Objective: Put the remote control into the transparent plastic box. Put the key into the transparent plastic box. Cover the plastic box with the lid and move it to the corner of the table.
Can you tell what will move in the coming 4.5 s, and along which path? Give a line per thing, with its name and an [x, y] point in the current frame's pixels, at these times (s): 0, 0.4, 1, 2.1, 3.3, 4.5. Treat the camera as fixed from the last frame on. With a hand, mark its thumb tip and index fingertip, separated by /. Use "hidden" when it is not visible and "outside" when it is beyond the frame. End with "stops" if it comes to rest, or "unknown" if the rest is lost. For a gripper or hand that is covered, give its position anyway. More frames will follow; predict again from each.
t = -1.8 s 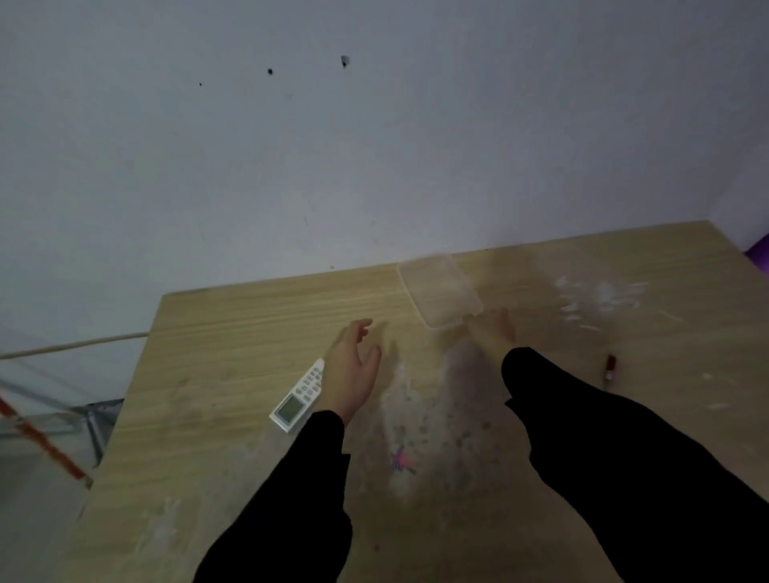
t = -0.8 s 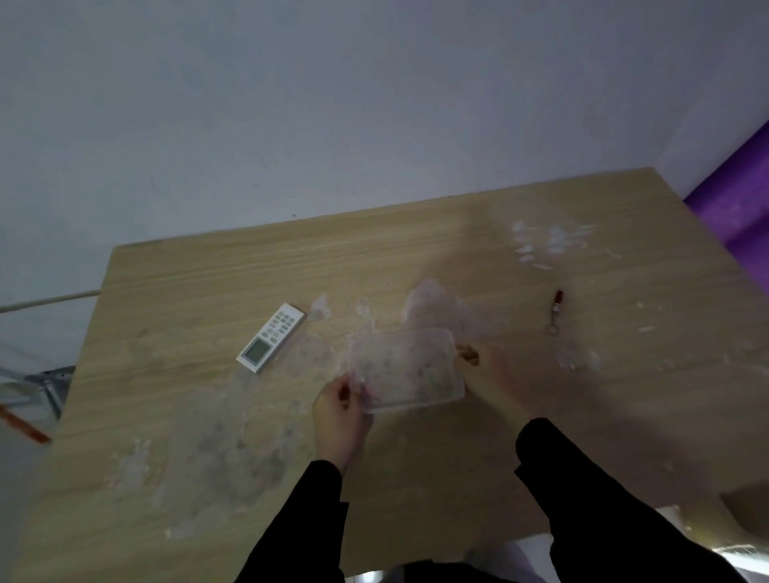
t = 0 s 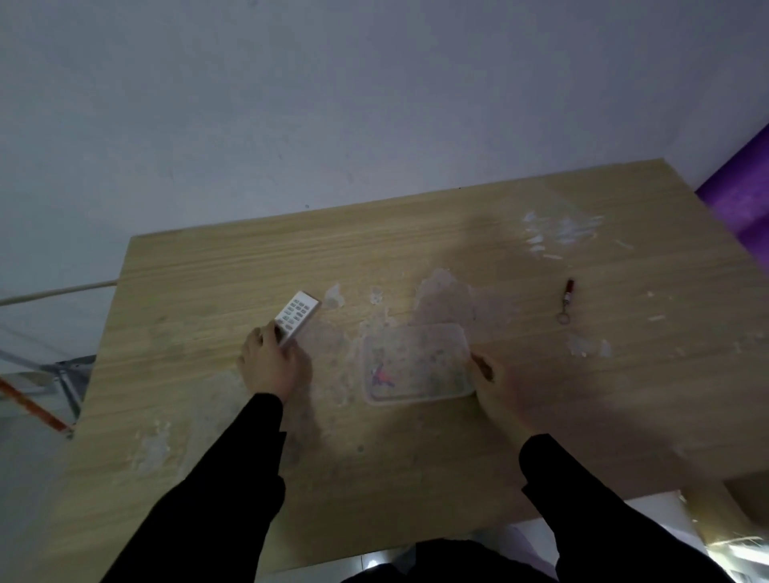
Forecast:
white remote control: [288, 323] [343, 324] [410, 377] stops
key with red keychain: [566, 299] [566, 299] [566, 299] [506, 297] [411, 357] [413, 357]
left hand: [292, 348]/[273, 331] [337, 356]/[327, 329] [390, 390]/[399, 365] [411, 363]/[405, 347] [393, 350]/[392, 354] [530, 315]/[499, 270]
right hand: [462, 359]/[458, 357] [463, 359]/[459, 357] [464, 358]/[462, 355] [509, 304]/[506, 303] [439, 345]/[427, 341] [554, 251]/[563, 232]

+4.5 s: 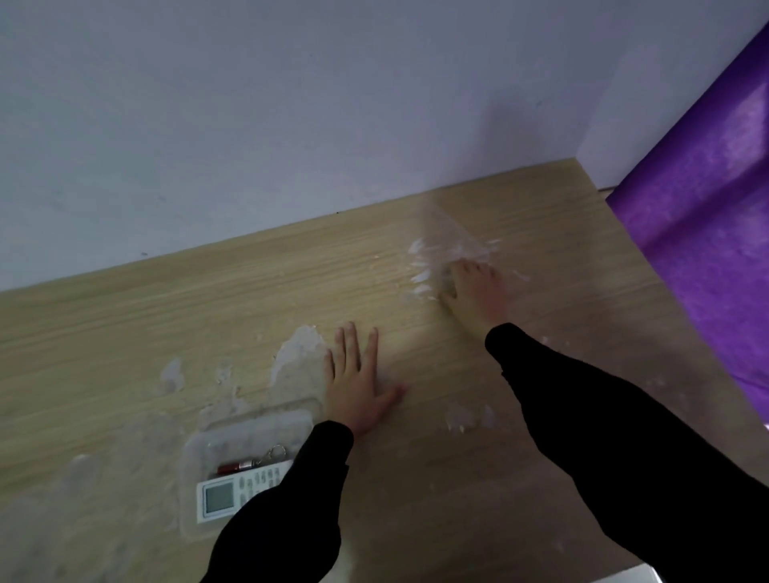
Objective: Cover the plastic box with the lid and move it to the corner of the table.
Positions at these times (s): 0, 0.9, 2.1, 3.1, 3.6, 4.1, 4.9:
transparent plastic lid: [457, 244] [257, 464] [202, 519] [195, 501] [202, 510] [198, 499] [214, 497]
left hand: [405, 380]/[370, 325] [206, 448]/[208, 452] [183, 526]/[173, 503] [209, 488]/[184, 440] [232, 486]/[223, 426] [237, 476]/[230, 424] [214, 467]/[188, 424]
right hand: [440, 290]/[452, 265] [360, 384]/[359, 384] [297, 470]/[310, 419] [251, 454]/[276, 397] [238, 479]/[246, 424] [242, 475]/[247, 418] [287, 430]/[317, 391]

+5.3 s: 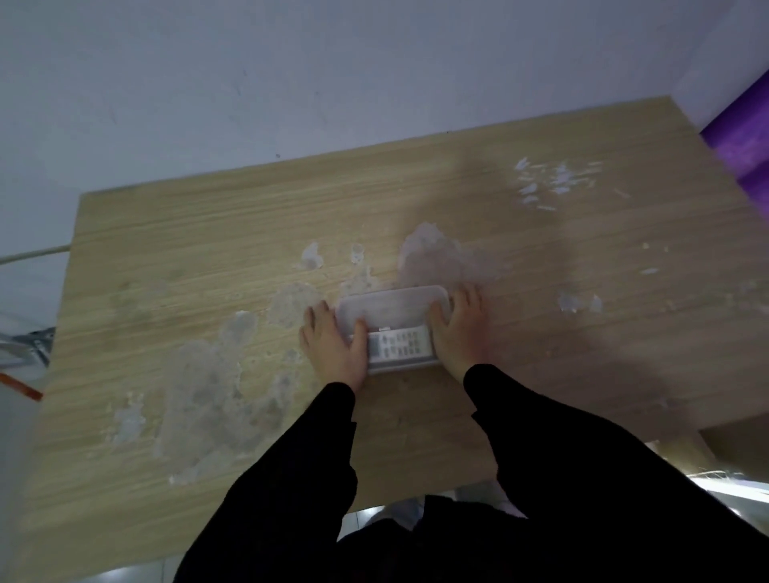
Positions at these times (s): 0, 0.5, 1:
transparent plastic box: [393, 331] [487, 257] [627, 144]
white remote control: [392, 346] [483, 273] [623, 159]
transparent plastic lid: [393, 323] [477, 257] [601, 157]
left hand: [359, 317]/[328, 307] [434, 242]/[431, 250] [569, 161]/[554, 168]
right hand: [433, 302]/[444, 301] [527, 257]/[523, 253] [660, 154]/[650, 162]

